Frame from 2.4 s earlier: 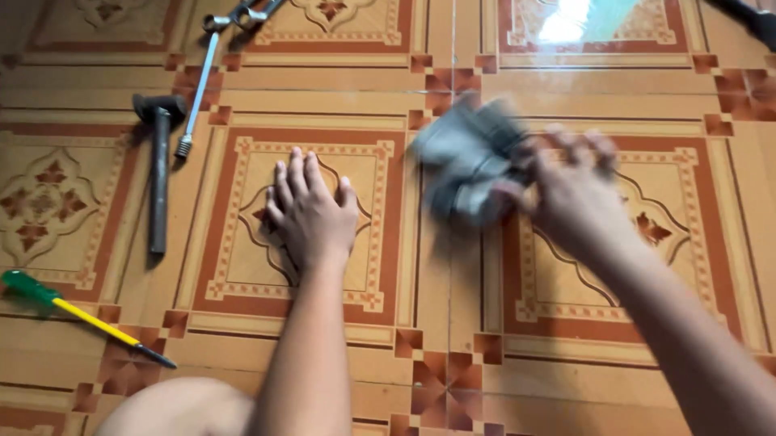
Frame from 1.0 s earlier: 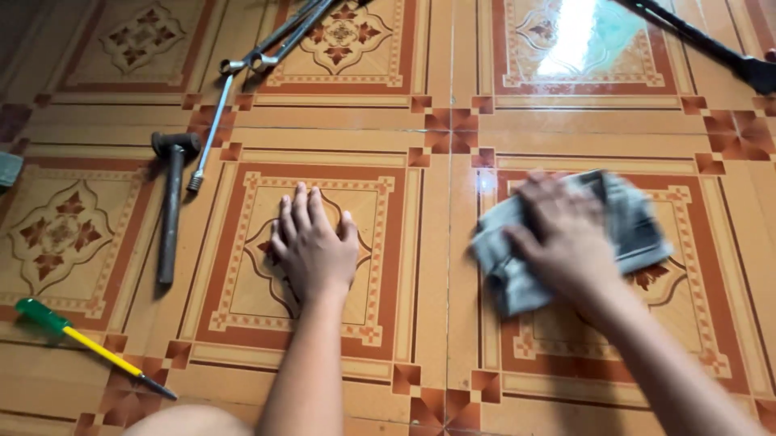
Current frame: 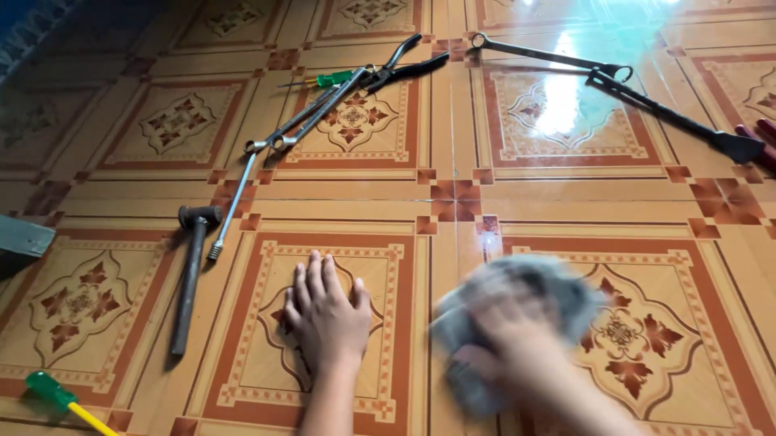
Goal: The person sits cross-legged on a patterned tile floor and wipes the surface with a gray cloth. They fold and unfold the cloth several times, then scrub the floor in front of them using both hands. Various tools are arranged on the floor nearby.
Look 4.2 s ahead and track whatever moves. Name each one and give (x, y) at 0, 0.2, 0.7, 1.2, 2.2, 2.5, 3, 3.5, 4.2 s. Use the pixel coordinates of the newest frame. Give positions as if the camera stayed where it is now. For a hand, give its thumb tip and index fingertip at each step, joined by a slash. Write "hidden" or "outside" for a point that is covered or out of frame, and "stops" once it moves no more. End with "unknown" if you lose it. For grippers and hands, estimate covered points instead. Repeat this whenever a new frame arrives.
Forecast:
gray cloth: (512, 325) (501, 318) (491, 388) (495, 350) (343, 276) (569, 413) (584, 403) (355, 277) (403, 279)
left hand: (357, 282)/(323, 256) (361, 282)/(328, 256) (364, 279)/(333, 253) (355, 282)/(324, 254) (414, 279)/(424, 263) (573, 419)/(586, 394) (552, 418)/(560, 370) (394, 301)/(377, 275) (453, 331)/(468, 294)
right hand: (474, 347)/(482, 281) (477, 341)/(481, 289) (480, 394)/(470, 367) (485, 380)/(475, 331) (638, 265)/(668, 230) (635, 272)/(663, 234) (637, 271)/(663, 234) (637, 274)/(664, 237) (646, 271)/(673, 234)

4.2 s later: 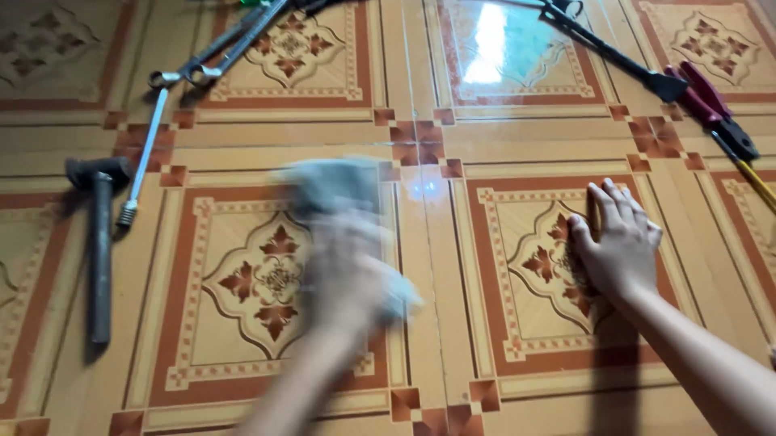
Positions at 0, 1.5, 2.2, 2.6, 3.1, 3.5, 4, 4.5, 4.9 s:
gray cloth: (346, 240) (250, 230) (307, 252) (333, 258) (428, 305) (480, 359) (242, 181) (440, 291) (504, 372)
left hand: (400, 290)/(414, 252) (318, 216)/(287, 177) (359, 254)/(341, 211) (392, 253)/(366, 205) (464, 316)/(457, 270) (486, 377)/(487, 334) (228, 190)/(241, 187) (457, 317)/(468, 265) (520, 416)/(547, 359)

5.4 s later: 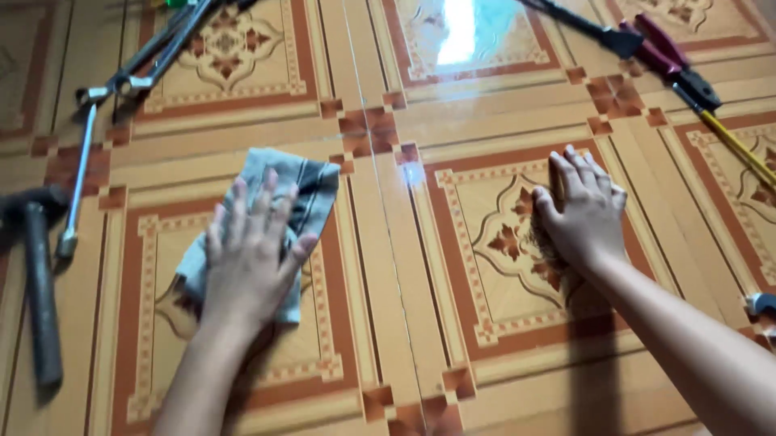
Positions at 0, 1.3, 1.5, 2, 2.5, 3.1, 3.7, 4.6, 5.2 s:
gray cloth: (261, 233) (251, 234) (249, 233) (279, 307) (292, 375) outside outside (446, 368) (545, 418)
left hand: (306, 233)/(285, 184) (328, 214)/(322, 168) (328, 213)/(323, 168) (352, 254)/(332, 208) (364, 360)/(324, 303) outside/(32, 416) outside (374, 356)/(336, 314) (367, 330)/(326, 282)
right hand: (538, 194)/(558, 157) (527, 194)/(547, 157) (526, 196)/(547, 159) (529, 197)/(552, 161) (529, 197)/(552, 162) (377, 291)/(399, 226) (381, 360)/(383, 302) (385, 313)/(421, 250) (475, 380)/(446, 331)

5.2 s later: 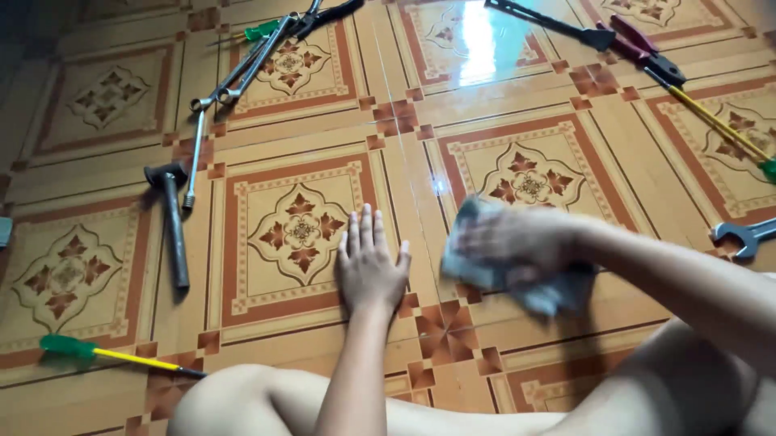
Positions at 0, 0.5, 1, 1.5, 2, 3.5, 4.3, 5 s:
gray cloth: (519, 257) (505, 140) (524, 138) (432, 177) (428, 150) (395, 89) (474, 107) (397, 186)
left hand: (401, 244)/(371, 211) (393, 241)/(375, 210) (388, 242)/(377, 210) (390, 244)/(373, 211) (443, 165)/(413, 138) (406, 96)/(388, 68) (481, 123)/(470, 87) (410, 179)/(378, 151)
right hand: (483, 272)/(459, 239) (467, 270)/(446, 227) (503, 142)/(530, 116) (441, 187)/(447, 151) (535, 169)/(563, 139) (516, 179)/(546, 148) (528, 174)/(555, 143) (531, 186)/(557, 157)

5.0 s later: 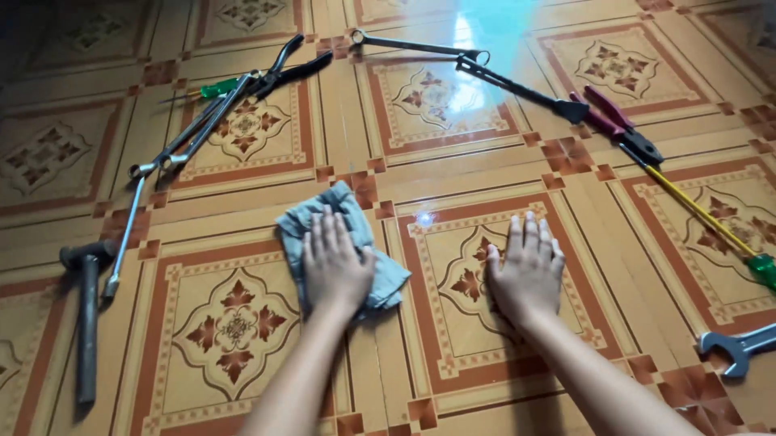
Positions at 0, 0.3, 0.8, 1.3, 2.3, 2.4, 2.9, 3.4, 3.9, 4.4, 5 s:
gray cloth: (339, 252) (433, 169) (322, 185) (342, 232) (352, 229) (353, 242) (351, 218) (340, 91) (349, 253) (342, 303) (324, 139)
left hand: (363, 234)/(330, 202) (456, 166)/(433, 134) (343, 179)/(318, 153) (365, 222)/(333, 187) (377, 225)/(352, 195) (378, 239)/(352, 207) (380, 212)/(352, 179) (368, 72)/(348, 60) (374, 249)/(349, 219) (369, 297)/(340, 261) (349, 130)/(324, 102)
right hand: (490, 246)/(518, 216) (509, 239)/(533, 206) (500, 230)/(526, 200) (406, 222)/(435, 183) (379, 220)/(404, 184) (382, 232)/(402, 196) (381, 210)/(399, 173) (375, 69)/(396, 63) (376, 246)/(396, 208) (372, 294)/(387, 251) (352, 130)/(352, 106)

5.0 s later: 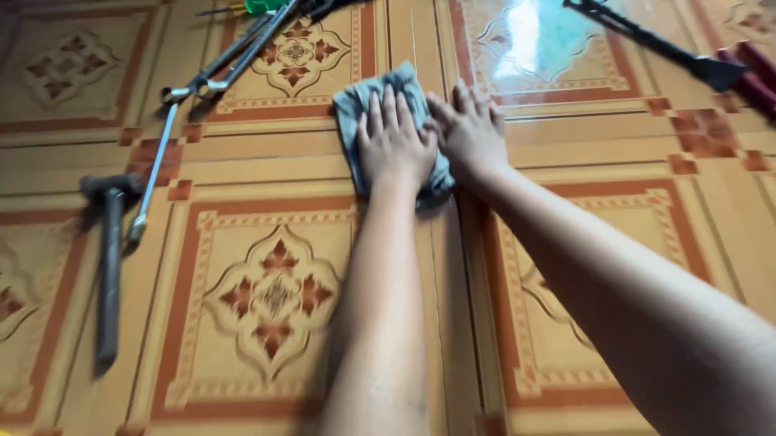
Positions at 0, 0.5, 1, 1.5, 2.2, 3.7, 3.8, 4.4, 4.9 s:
gray cloth: (392, 136) (397, 96) (420, 326) (427, 393) (402, 105) (403, 404) (405, 404) (397, 122) (388, 68)
black-handled pliers: (325, 6) (325, 6) (325, 6) (325, 6) (325, 6) (325, 6) (325, 6) (328, 29) (330, 43)
left hand: (424, 126)/(396, 91) (434, 85)/(405, 52) (443, 308)/(426, 265) (464, 398)/(431, 343) (436, 96)/(415, 59) (439, 404)/(410, 351) (442, 396)/(411, 342) (434, 116)/(404, 76) (421, 65)/(395, 37)
right hand: (427, 127)/(430, 97) (438, 75)/(454, 77) (467, 295)/(469, 293) (469, 373)/(480, 370) (431, 72)/(470, 39) (457, 402)/(473, 348) (462, 392)/(467, 337) (431, 95)/(450, 86) (417, 53)/(448, 24)

